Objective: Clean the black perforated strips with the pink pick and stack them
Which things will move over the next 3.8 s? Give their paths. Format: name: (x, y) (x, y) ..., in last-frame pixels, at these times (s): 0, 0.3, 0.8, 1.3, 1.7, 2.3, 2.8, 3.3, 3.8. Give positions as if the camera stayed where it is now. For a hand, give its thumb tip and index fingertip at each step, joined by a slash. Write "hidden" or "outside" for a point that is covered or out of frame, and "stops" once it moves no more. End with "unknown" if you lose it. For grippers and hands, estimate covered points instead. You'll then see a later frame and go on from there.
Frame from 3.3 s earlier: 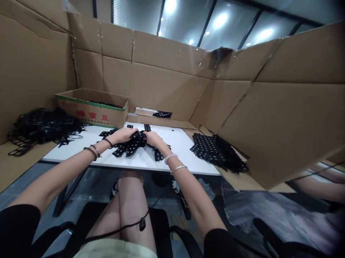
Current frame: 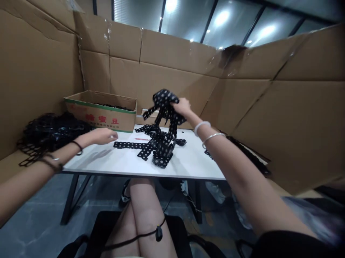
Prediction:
bunch of black perforated strips: (163, 118) (161, 146) (164, 147) (162, 149) (163, 151) (160, 150) (154, 147) (157, 148) (154, 145)
pink pick: (140, 138) (142, 139) (132, 125) (146, 117) (157, 120) (157, 138) (144, 139) (162, 122) (150, 157)
single black perforated strip: hidden hidden hidden hidden hidden (147, 139) (111, 139) (133, 149) (129, 144)
left hand: (116, 139)/(117, 140) (139, 139)/(139, 138) (132, 125)/(129, 125) (139, 114)/(133, 114) (148, 121)/(143, 122) (147, 145)/(141, 139) (125, 125)/(122, 126) (157, 133)/(152, 136) (141, 126)/(141, 128)
right hand: (171, 104)/(174, 105) (167, 136)/(169, 132) (160, 148)/(156, 139) (155, 127)/(150, 124) (158, 120)/(146, 126) (156, 138)/(154, 134) (146, 134)/(142, 132) (162, 120)/(158, 123) (149, 170)/(138, 156)

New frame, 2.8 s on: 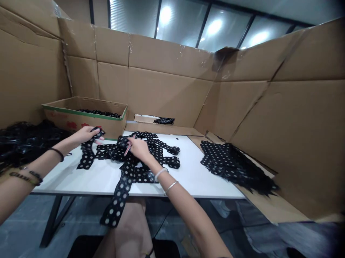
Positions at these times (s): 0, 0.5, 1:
pink pick: (128, 149) (148, 130) (131, 172)
single black perforated strip: (88, 150) (115, 161) (112, 154)
left hand: (105, 133)/(103, 135) (144, 141)/(138, 145) (128, 134)/(128, 136)
right hand: (131, 142)/(128, 140) (148, 127)/(146, 131) (129, 188)/(117, 171)

